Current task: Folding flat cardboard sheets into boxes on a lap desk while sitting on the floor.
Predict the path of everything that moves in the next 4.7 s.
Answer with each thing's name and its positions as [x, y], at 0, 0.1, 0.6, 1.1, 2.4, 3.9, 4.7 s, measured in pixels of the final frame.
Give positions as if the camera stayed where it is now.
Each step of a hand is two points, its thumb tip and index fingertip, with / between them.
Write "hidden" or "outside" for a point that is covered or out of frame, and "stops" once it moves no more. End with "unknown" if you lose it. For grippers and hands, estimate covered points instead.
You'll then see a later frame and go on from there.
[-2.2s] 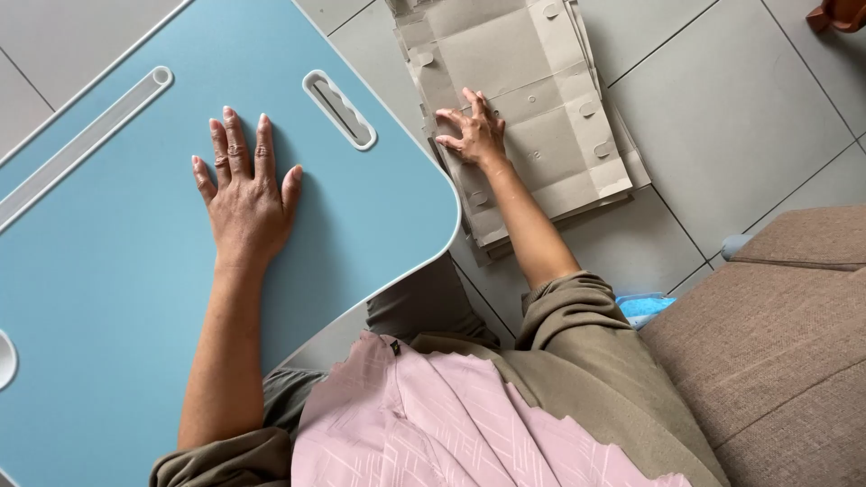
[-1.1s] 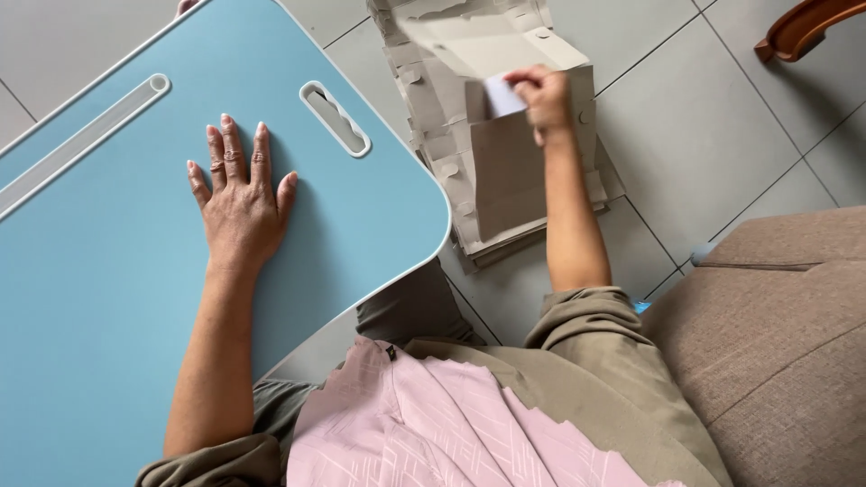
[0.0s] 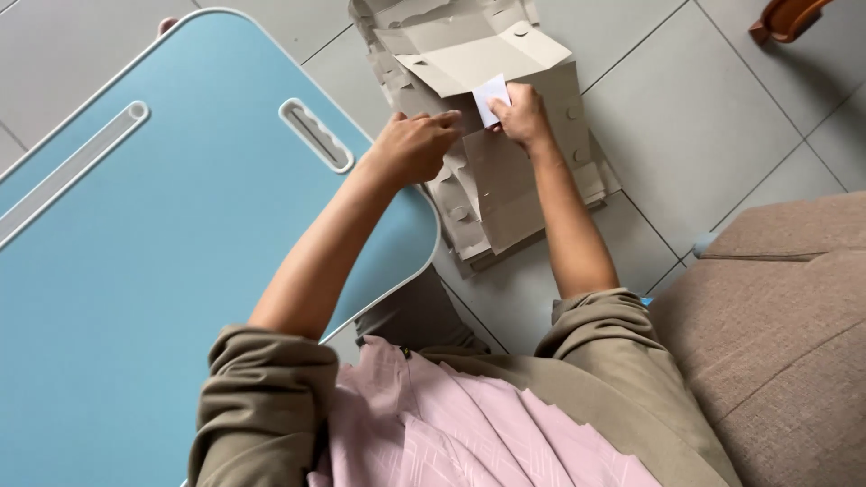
die-cut cardboard box sheet, brown with a white side: [507, 122] [506, 121] [515, 108] [514, 121] [147, 302] [136, 291] [132, 273]
left hand: [428, 146]/[456, 136] [446, 146]/[473, 121] [449, 107]/[451, 104] [434, 85]/[444, 49] [166, 331]/[96, 303] [187, 395]/[148, 384] [233, 380]/[203, 357]
right hand: [493, 103]/[495, 113] [499, 96]/[495, 101] [599, 71]/[591, 71] [590, 98]/[584, 96] [201, 335]/[147, 303] [275, 293]/[265, 286] [282, 377]/[240, 334]

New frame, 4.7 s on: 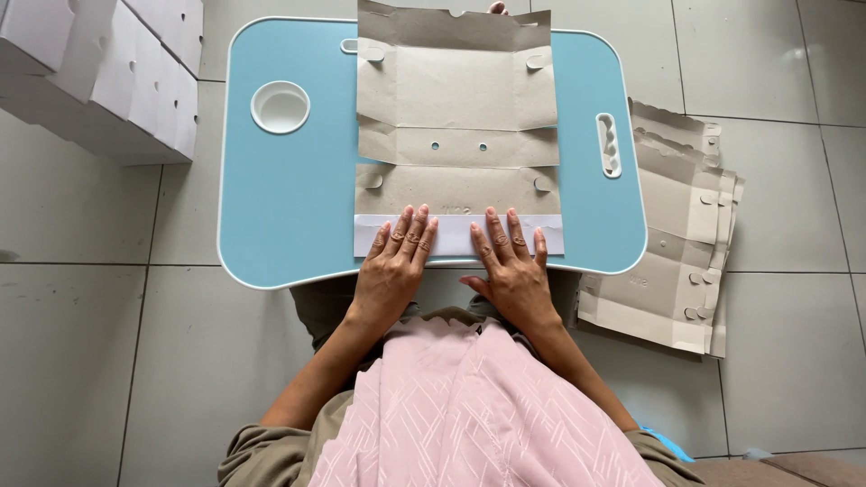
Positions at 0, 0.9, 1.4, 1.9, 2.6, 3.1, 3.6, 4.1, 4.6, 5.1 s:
die-cut cardboard box sheet, brown with a white side: [457, 138] [463, 133] [459, 138] [446, 153] [449, 138] [445, 118] [441, 112] [446, 112] [445, 118] [438, 123]
left hand: [420, 254]/[436, 221] [410, 238]/[436, 213] [415, 241]/[437, 215] [397, 260]/[417, 235] [370, 157]/[370, 166] [397, 136]/[398, 96] [463, 164]/[457, 118] [466, 169]/[459, 123] [426, 129]/[417, 87] [422, 129]/[414, 93]
right hand: [459, 278]/[472, 226] [483, 255]/[467, 229] [488, 250]/[467, 229] [521, 268]/[516, 247] [577, 140]/[575, 140] [537, 106]/[554, 82] [480, 93]/[479, 71] [459, 41]/[468, 13] [458, 89]/[465, 90] [421, 116]/[418, 81]

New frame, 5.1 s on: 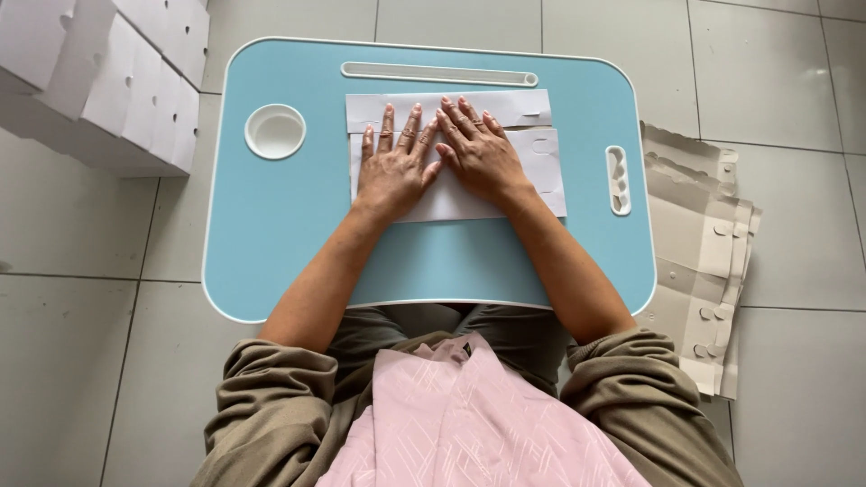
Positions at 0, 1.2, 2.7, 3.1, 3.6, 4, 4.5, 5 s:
left hand: [437, 162]/[432, 124] [484, 225]/[484, 176] [419, 153]/[403, 111] [419, 153]/[403, 111] [426, 154]/[410, 109] [451, 142]/[444, 101] [415, 120]/[399, 84] [418, 117]/[402, 78]
right hand: [437, 148]/[438, 112] [479, 125]/[487, 93] [458, 142]/[469, 104] [458, 143]/[459, 120] [462, 135]/[463, 119] [462, 139]/[463, 121] [413, 120]/[420, 91] [515, 108]/[533, 82]

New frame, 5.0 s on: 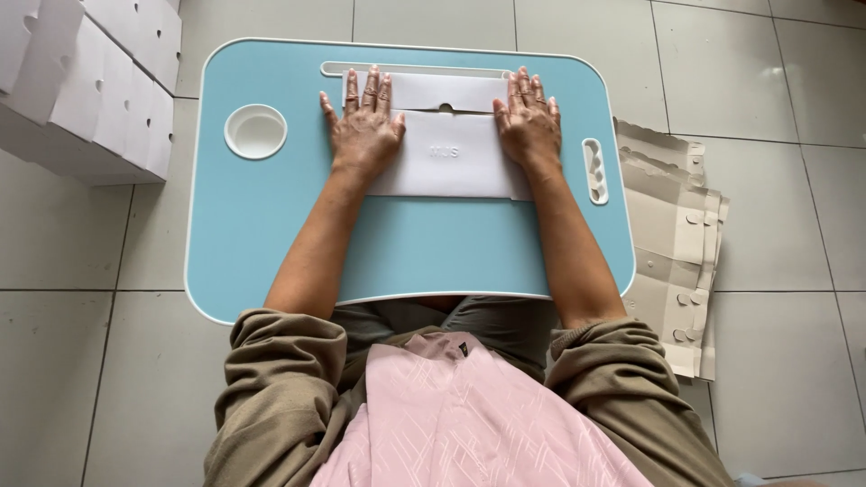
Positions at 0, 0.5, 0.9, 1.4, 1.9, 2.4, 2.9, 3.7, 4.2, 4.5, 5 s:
die-cut cardboard box sheet, brown with a white side: [441, 135] [444, 136] [443, 138] [446, 140] [455, 138] [455, 131] [460, 137] [465, 153] [465, 191] [463, 195] [457, 187]
left hand: [403, 113]/[385, 75] [474, 118]/[464, 82] [385, 111]/[369, 78] [384, 115]/[367, 82] [423, 130]/[411, 89] [426, 142]/[416, 98] [391, 135]/[385, 107] [402, 140]/[391, 140] [427, 312]/[419, 286] [467, 314]/[461, 260] [417, 322]/[394, 249]
right hand: [498, 100]/[513, 75] [502, 102]/[520, 78] [491, 99]/[509, 73] [410, 134]/[415, 97] [438, 132]/[451, 97] [517, 132]/[531, 99] [509, 151]/[528, 115] [559, 149]/[561, 146] [524, 303]/[522, 286] [446, 333]/[457, 273] [505, 316]/[539, 261]

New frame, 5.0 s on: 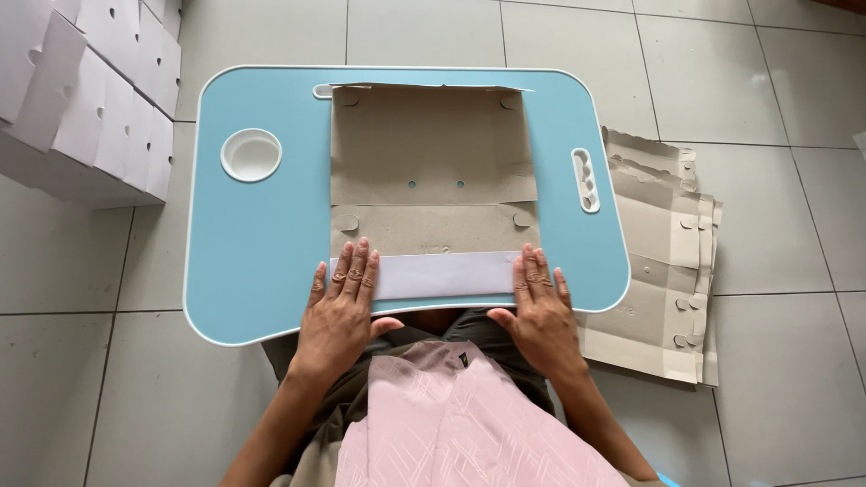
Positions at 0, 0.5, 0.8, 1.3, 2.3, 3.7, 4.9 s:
left hand: [402, 326]/[377, 256] [401, 315]/[383, 252] [378, 310]/[355, 256] [344, 317]/[345, 315] [428, 313]/[425, 287] [458, 333]/[476, 290] [428, 251]/[426, 207]
right hand: [487, 316]/[517, 261] [482, 298]/[504, 250] [507, 301]/[522, 255] [539, 302]/[538, 276] [473, 315]/[471, 285] [472, 240]/[477, 208] [466, 245]/[471, 211]

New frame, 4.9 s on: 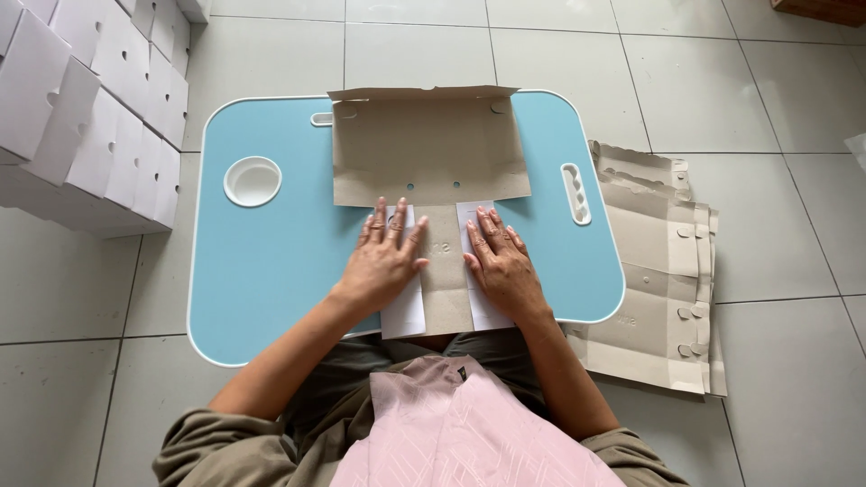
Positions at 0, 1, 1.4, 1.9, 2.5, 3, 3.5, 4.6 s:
left hand: [428, 262]/[425, 220] [473, 278]/[473, 232] [473, 279]/[473, 231] [322, 172]/[312, 129] [350, 173]/[338, 135] [391, 200]/[411, 172] [460, 221]/[464, 180] [461, 226]/[464, 191]
right hand: [465, 256]/[469, 222] [516, 171]/[510, 148] [472, 172]/[466, 174] [472, 172]/[468, 178] [471, 172]/[465, 178] [472, 172]/[466, 177] [485, 159]/[482, 142] [459, 135]/[456, 135]

